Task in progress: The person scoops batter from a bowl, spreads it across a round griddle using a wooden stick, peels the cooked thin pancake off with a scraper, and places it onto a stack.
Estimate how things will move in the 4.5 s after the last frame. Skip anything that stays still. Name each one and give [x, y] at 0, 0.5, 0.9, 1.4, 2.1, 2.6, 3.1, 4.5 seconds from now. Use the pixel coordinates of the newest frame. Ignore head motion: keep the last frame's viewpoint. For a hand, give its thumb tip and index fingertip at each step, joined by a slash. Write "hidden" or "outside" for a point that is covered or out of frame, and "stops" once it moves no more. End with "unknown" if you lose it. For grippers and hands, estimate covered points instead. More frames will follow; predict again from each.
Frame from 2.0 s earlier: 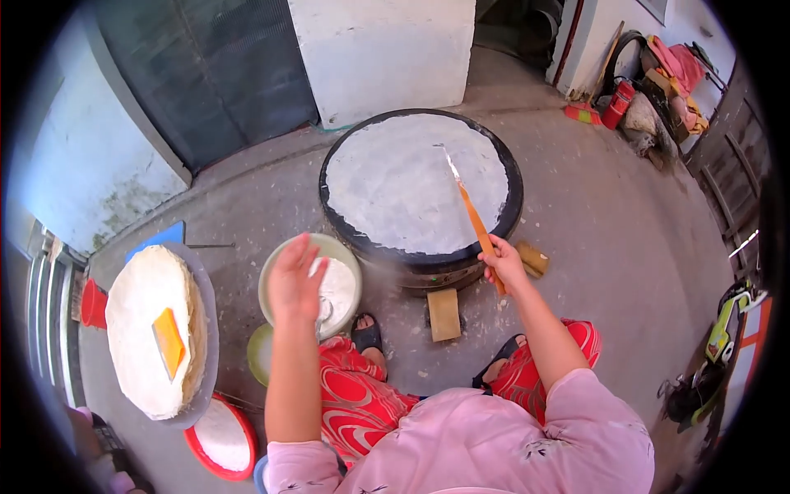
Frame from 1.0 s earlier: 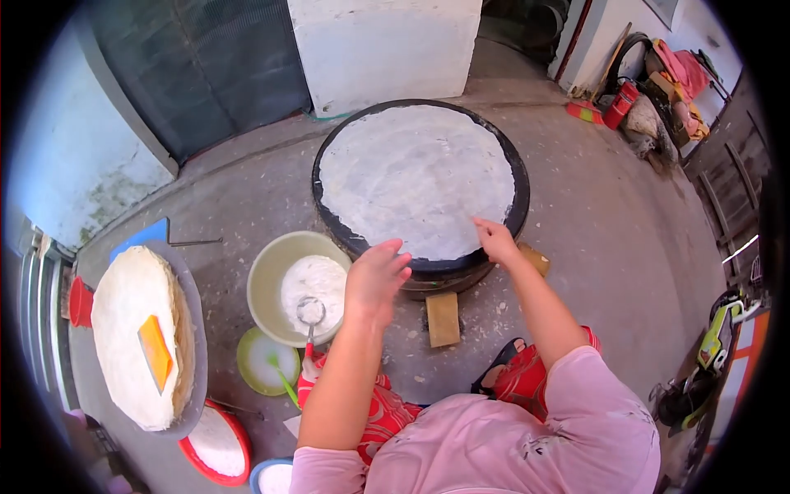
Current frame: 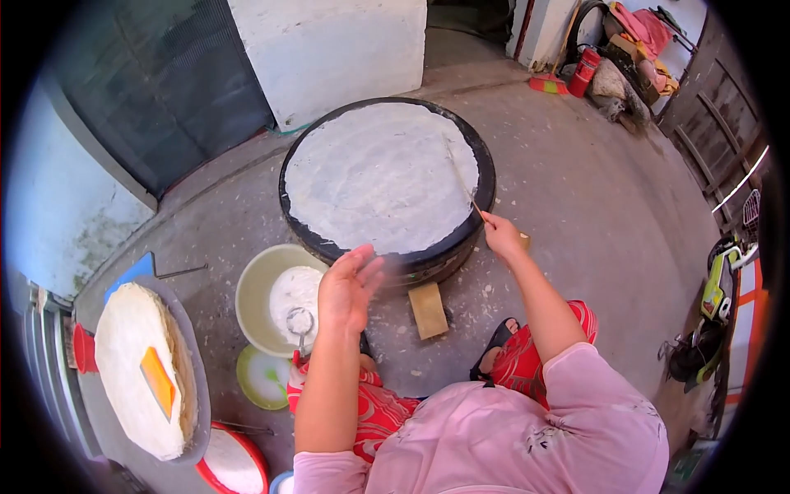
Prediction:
long wooden spreading stick: [468, 191] [495, 211] [483, 200] [469, 189] [415, 223] [435, 224] [397, 193] [278, 366]
left hand: [356, 254]/[364, 248] [353, 257]/[359, 250] [345, 258]/[352, 250] [344, 258]/[352, 250] [338, 260]/[347, 253] [337, 268]/[347, 259] [336, 267]/[346, 257] [289, 408]/[296, 412]
right hand: [487, 220]/[483, 209] [515, 238]/[507, 227] [500, 223]/[493, 214] [491, 220]/[485, 209] [438, 252]/[430, 242] [458, 255]/[449, 243] [422, 228]/[418, 211] [294, 358]/[288, 354]

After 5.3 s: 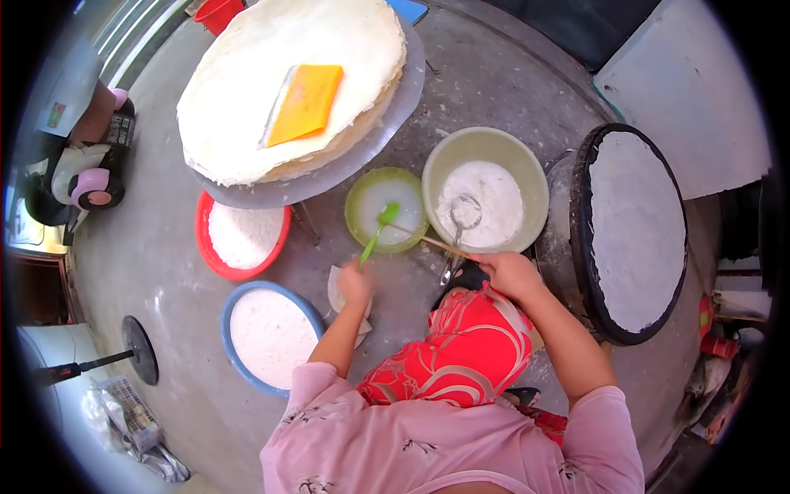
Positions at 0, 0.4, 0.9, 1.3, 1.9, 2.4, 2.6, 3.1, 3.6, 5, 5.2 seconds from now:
long wooden spreading stick: [441, 245] [441, 231] [526, 225] [513, 218] stops
orange scraper with metal edge: [304, 104] [304, 104] [304, 104] [304, 104] [325, 70] [586, 350] [637, 330] [679, 312] [695, 238] [596, 327] [663, 311]
left hand: [365, 264]/[361, 262] [365, 274]/[365, 273] [390, 259]/[381, 241] [330, 165]/[322, 141] [291, 106]/[288, 104] [566, 371]/[598, 364] [557, 358]/[589, 335] [584, 349]/[585, 312] [613, 291]/[603, 266] [562, 341]/[567, 308] [535, 342]/[544, 320]
right hand: [491, 270]/[478, 254] [496, 262]/[481, 248] [518, 271]/[531, 247] [509, 317]/[511, 305] [531, 347]/[535, 336] [598, 359]/[616, 343] [641, 343]/[650, 340] [683, 317]/[691, 324] [699, 250]/[710, 250] [611, 338]/[611, 326] [667, 320]/[673, 319]

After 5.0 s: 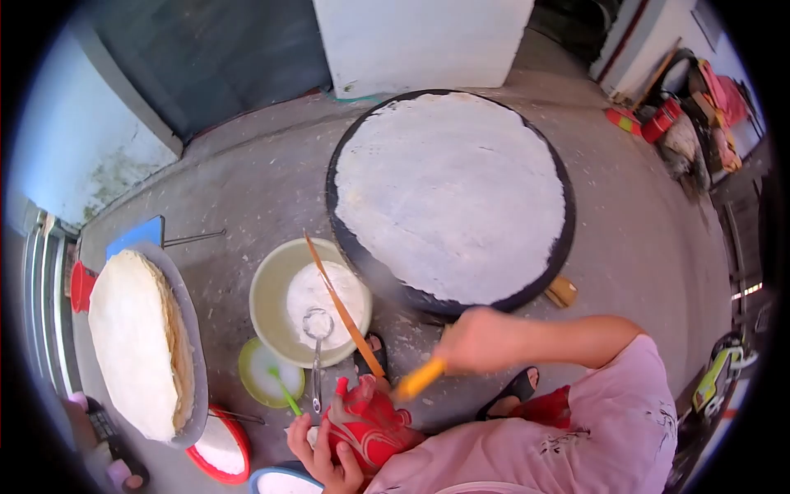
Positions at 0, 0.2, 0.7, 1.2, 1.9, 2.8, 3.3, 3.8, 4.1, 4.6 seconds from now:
orange scraper with metal edge: [420, 378] [539, 233] [525, 311] [465, 348] [452, 312] [402, 279] [460, 220] [482, 360] [506, 355] [487, 330]
large thin pancake: [448, 198] [448, 198] [448, 198] [448, 198] [448, 198] [453, 177] [474, 167] [452, 210] [441, 222] [305, 223]
left hand: [346, 445]/[325, 422] [335, 451]/[324, 435] [337, 460]/[326, 447] [336, 461]/[324, 448] [394, 295]/[394, 261] [421, 209]/[420, 203] [463, 178]/[468, 174] [401, 312]/[420, 295] [367, 290]/[340, 285] [176, 217]/[168, 210]
right hand: [453, 368]/[446, 356] [553, 237]/[563, 224] [530, 323]/[546, 313] [492, 367]/[483, 359] [486, 333]/[477, 318] [431, 289]/[423, 280] [489, 242]/[482, 231] [514, 377]/[509, 358] [545, 360]/[536, 342] [498, 273]/[535, 198]

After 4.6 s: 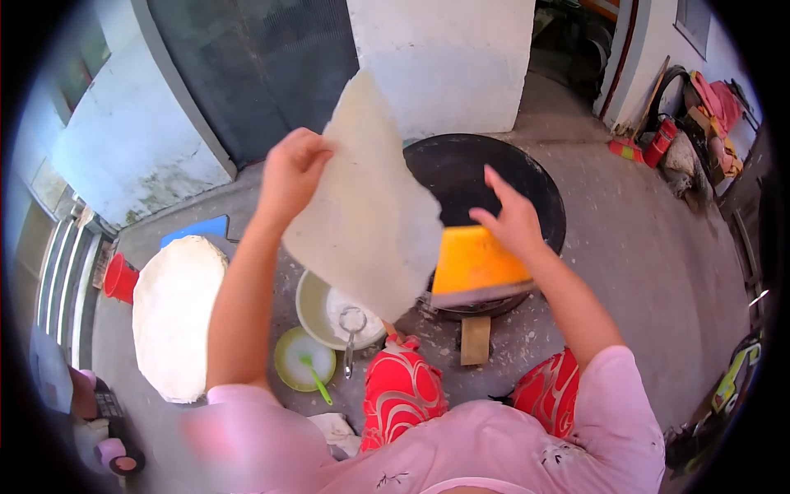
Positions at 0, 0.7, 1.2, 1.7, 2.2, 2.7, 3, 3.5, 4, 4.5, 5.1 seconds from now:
long wooden spreading stick: [390, 329] [390, 329] [390, 329] [390, 329] [390, 329] [390, 329] [390, 329] [390, 329] [363, 286] [380, 293] [476, 246]
orange scraper with metal edge: [480, 264] [228, 141] [286, 341] [403, 288] [268, 292] [196, 316] stops
large thin pancake: [364, 204] [198, 186] [176, 317] [184, 321] stops
left hand: [328, 154]/[325, 150] [88, 226]/[88, 211] [181, 393]/[178, 383] [181, 394]/[180, 387] [260, 350]/[258, 334] [189, 335]/[192, 336] [189, 348]/[180, 357] [196, 352]/[181, 361] [219, 365]/[208, 351] [307, 389]/[302, 379] [326, 395]/[324, 386]
right hand: [478, 214]/[491, 169] [168, 81]/[168, 75] [245, 303]/[232, 289] [389, 247]/[390, 241] [279, 293]/[271, 292] [347, 311]/[347, 310] [399, 321]/[398, 321] [399, 332]/[400, 329] [386, 320]/[389, 325] [429, 308]/[402, 292] [506, 310]/[506, 285]

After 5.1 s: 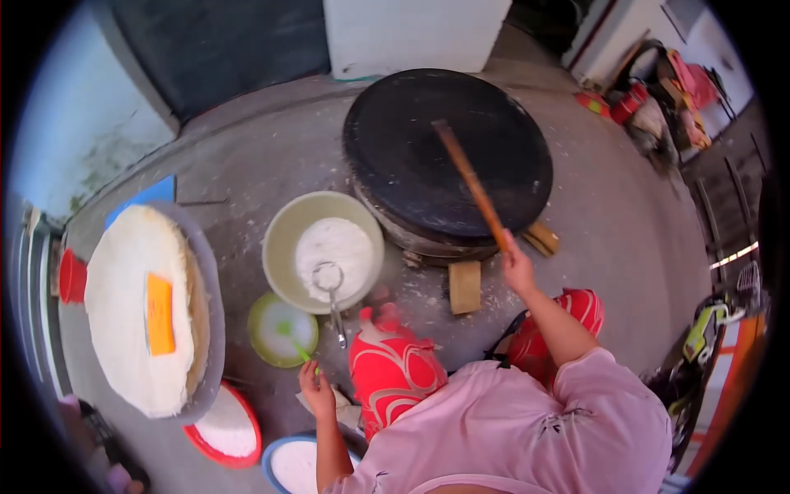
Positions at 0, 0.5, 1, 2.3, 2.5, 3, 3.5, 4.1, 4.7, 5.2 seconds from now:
long wooden spreading stick: [475, 188] [408, 204] [308, 311] [434, 275] [438, 267] [443, 265] [447, 267] [450, 270] [444, 244] [439, 225]
green plastic brush: [300, 348] [300, 348] [288, 346] [333, 345] stops
metal ladle: [333, 303] [333, 303] [333, 303] [326, 281] [308, 268] [316, 272] [313, 279] [355, 282] [313, 278] [328, 270]
left hand: [321, 373]/[316, 364] [322, 364]/[299, 359] [305, 364]/[307, 366] [328, 307]/[328, 307] [307, 290]/[306, 292] [324, 299]/[324, 304] [321, 305]/[320, 307] [350, 293]/[364, 293] [309, 322]/[329, 318] [342, 304]/[339, 302]
right hand: [508, 257]/[508, 230] [475, 252]/[470, 229] [337, 305]/[330, 304] [496, 293]/[498, 288] [499, 292]/[498, 287] [503, 293]/[502, 290] [504, 294]/[504, 292] [505, 293]/[505, 292] [506, 278]/[501, 285] [507, 275]/[500, 270]

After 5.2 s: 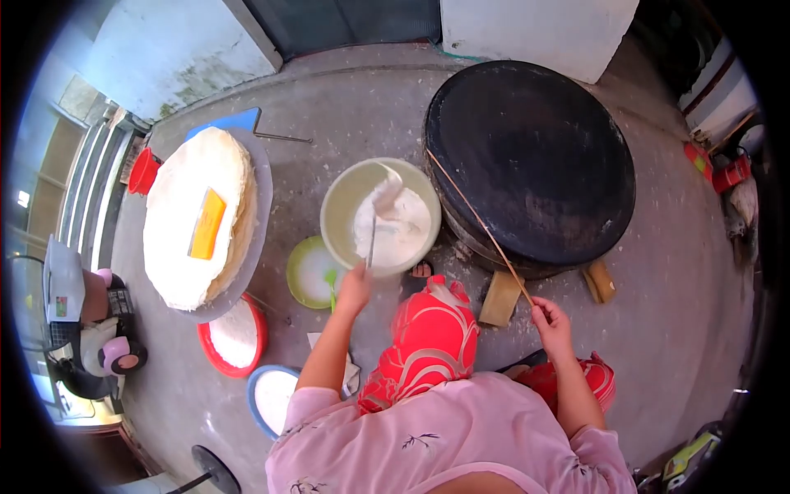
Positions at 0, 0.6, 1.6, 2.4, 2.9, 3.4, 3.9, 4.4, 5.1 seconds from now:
long wooden spreading stick: [485, 230] [474, 246] [492, 231] [532, 174] [503, 165] [513, 173] [495, 148] [519, 128] [520, 112]
metal ladle: [373, 235] [358, 240] [342, 243] [437, 135] [443, 137] [451, 103] [450, 57] [382, 212] [385, 239]
left hand: [371, 270]/[371, 268] [355, 268]/[354, 269] [327, 276]/[345, 274] [435, 165]/[440, 157] [452, 180]/[445, 164] [444, 114]/[456, 115] [438, 78]/[465, 63] [373, 234]/[388, 222] [378, 257]/[388, 247]
right hand: [534, 308]/[532, 300] [524, 315]/[524, 304] [524, 317]/[527, 311] [569, 246]/[573, 219] [539, 222]/[536, 200] [562, 233]/[556, 206] [534, 191]/[526, 172] [544, 168]/[540, 149] [541, 152]/[539, 134]

